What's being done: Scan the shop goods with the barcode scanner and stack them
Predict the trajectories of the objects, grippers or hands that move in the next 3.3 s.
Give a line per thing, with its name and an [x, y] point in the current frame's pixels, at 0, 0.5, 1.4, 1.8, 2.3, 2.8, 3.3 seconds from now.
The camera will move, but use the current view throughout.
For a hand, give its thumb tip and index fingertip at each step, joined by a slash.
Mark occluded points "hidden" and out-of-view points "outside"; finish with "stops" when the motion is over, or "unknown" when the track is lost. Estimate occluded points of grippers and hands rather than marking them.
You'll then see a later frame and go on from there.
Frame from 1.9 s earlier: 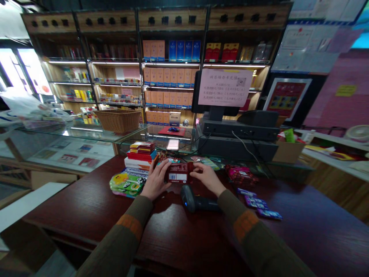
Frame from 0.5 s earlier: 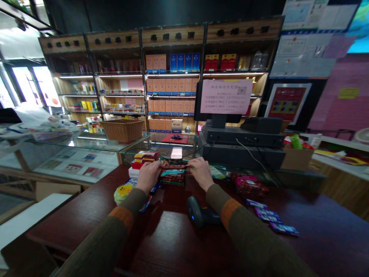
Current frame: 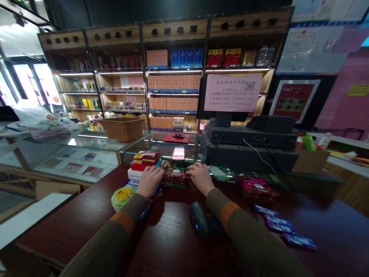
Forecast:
left hand: [163, 175]/[164, 176] [161, 177]/[165, 175] [160, 178]/[165, 174] [166, 175]/[171, 168] [184, 176]/[188, 171] [215, 179]/[219, 174] [237, 187]/[239, 179]
right hand: [189, 173]/[185, 175] [186, 174]/[184, 175] [191, 177]/[184, 173] [199, 178]/[190, 173] [219, 182]/[210, 176] [253, 188]/[241, 180] [276, 193]/[263, 183]

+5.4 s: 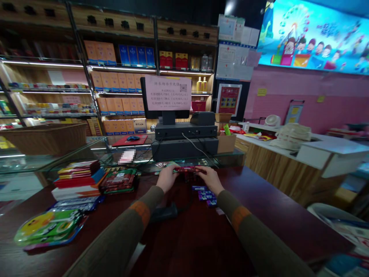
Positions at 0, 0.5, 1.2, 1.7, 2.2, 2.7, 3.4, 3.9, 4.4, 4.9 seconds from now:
dark red snack packet: [187, 169] [168, 168] [142, 174] [133, 178] [127, 181] [124, 184] [122, 185] [118, 186] [116, 189] [115, 189]
black handheld barcode scanner: [162, 213] [162, 213] [162, 213] [162, 213] [162, 213] [162, 213] [162, 213] [162, 213] [155, 214] [146, 214]
left hand: [176, 173]/[180, 168] [156, 171]/[158, 168] [130, 177]/[127, 179] [120, 180]/[114, 168] [121, 196]/[112, 168] [116, 197]/[114, 173] [112, 199]/[114, 176] [109, 200]/[109, 178] [106, 205]/[107, 180] [108, 204]/[105, 180]
right hand: [198, 172]/[195, 167] [178, 169]/[177, 168] [151, 171]/[153, 172] [140, 171]/[144, 172] [134, 172]/[138, 174] [132, 174]/[137, 175] [138, 174]/[139, 173] [147, 205]/[146, 197] [153, 227]/[148, 211] [146, 225]/[139, 212]

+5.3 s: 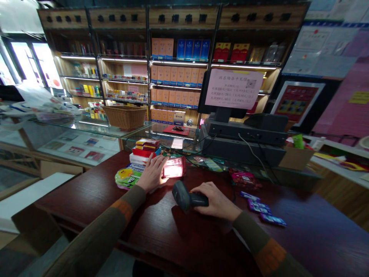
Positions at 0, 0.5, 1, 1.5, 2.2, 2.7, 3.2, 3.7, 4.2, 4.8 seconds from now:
dark red snack packet: [174, 167] [174, 166] [176, 167] [182, 169] [187, 170] [182, 160] [177, 151] [172, 156] stops
black handheld barcode scanner: [189, 198] [194, 201] [197, 202] stops
left hand: [168, 177]/[169, 158] [168, 176]/[170, 157] [168, 177]/[172, 158] [173, 178]/[177, 159] [178, 177]/[183, 159] [172, 169]/[175, 149] [164, 159]/[168, 146] [159, 166]/[166, 154] stops
right hand: [197, 209]/[192, 195] [202, 212]/[197, 198] [204, 216]/[200, 198] [205, 176]/[202, 169] [199, 171]/[199, 172] [193, 160]/[193, 164] [186, 154]/[185, 157] [184, 160]/[179, 158] stops

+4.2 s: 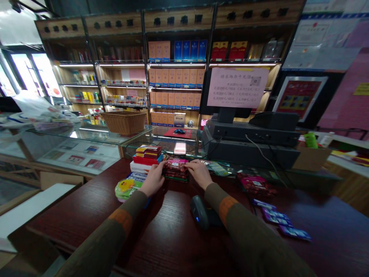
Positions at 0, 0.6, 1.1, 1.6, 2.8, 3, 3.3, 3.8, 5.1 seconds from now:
dark red snack packet: [256, 183] [256, 183] [256, 183] [256, 183] [256, 183] [256, 183] [256, 183] [257, 185] [220, 171]
left hand: [161, 177]/[168, 162] [161, 177]/[167, 162] [160, 174]/[166, 161] [174, 174]/[184, 162] [235, 185]/[242, 176] [241, 188]/[247, 178] [243, 191]/[247, 178] [242, 189]/[246, 180] [207, 170]/[204, 172]
right hand: [188, 167]/[184, 166] [189, 167]/[184, 165] [196, 170]/[187, 166] [214, 178]/[203, 173] [280, 191]/[265, 182] [284, 193]/[270, 181] [284, 196]/[267, 182] [281, 197]/[267, 184] [236, 172]/[235, 174]

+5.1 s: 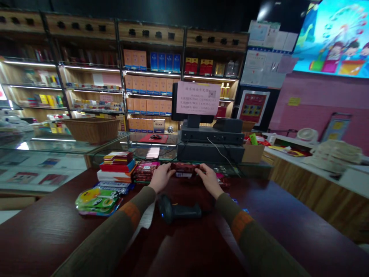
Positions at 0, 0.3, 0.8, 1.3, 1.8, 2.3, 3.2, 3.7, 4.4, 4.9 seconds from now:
dark red snack packet: [184, 170] [174, 171] [164, 171] [155, 174] [150, 176] [150, 177] [148, 179] [147, 178] [149, 175] [150, 175]
black handheld barcode scanner: [175, 210] [175, 210] [175, 210] [175, 210] [175, 210] [175, 210] [174, 210] [171, 203] [162, 204] [173, 211]
left hand: [174, 171]/[172, 173] [164, 171]/[163, 172] [158, 182]/[153, 157] [149, 187]/[147, 162] [144, 188]/[146, 164] [144, 188]/[145, 167] [143, 189]/[143, 168] [141, 187]/[140, 165] [145, 185]/[142, 163] [145, 185]/[143, 164]
right hand: [196, 169]/[196, 171] [186, 168]/[185, 169] [174, 165]/[175, 167] [165, 167]/[166, 168] [161, 169]/[162, 170] [166, 172]/[166, 170] [184, 222]/[175, 204] [180, 213]/[170, 198] [172, 213]/[164, 200] [184, 220]/[174, 206]

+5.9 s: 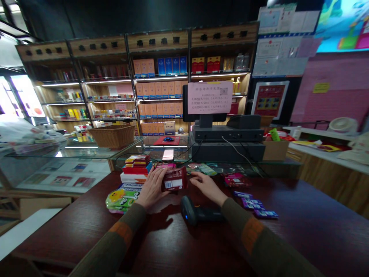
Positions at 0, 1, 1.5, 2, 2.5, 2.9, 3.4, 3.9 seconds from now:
dark red snack packet: [174, 178] [175, 175] [172, 166] [164, 161] [163, 168] stops
left hand: [170, 188]/[168, 168] [171, 183]/[162, 161] [165, 175]/[155, 153] [155, 170]/[154, 159] [154, 175]/[154, 163] [157, 172]/[156, 161] [158, 171]/[157, 162] [154, 173]/[156, 163]
right hand: [191, 180]/[189, 174] [186, 176]/[185, 177] [183, 167]/[184, 170] [177, 164]/[176, 167] [177, 168]/[173, 169] [177, 168]/[173, 169] [177, 167]/[173, 167] [186, 169]/[178, 169]

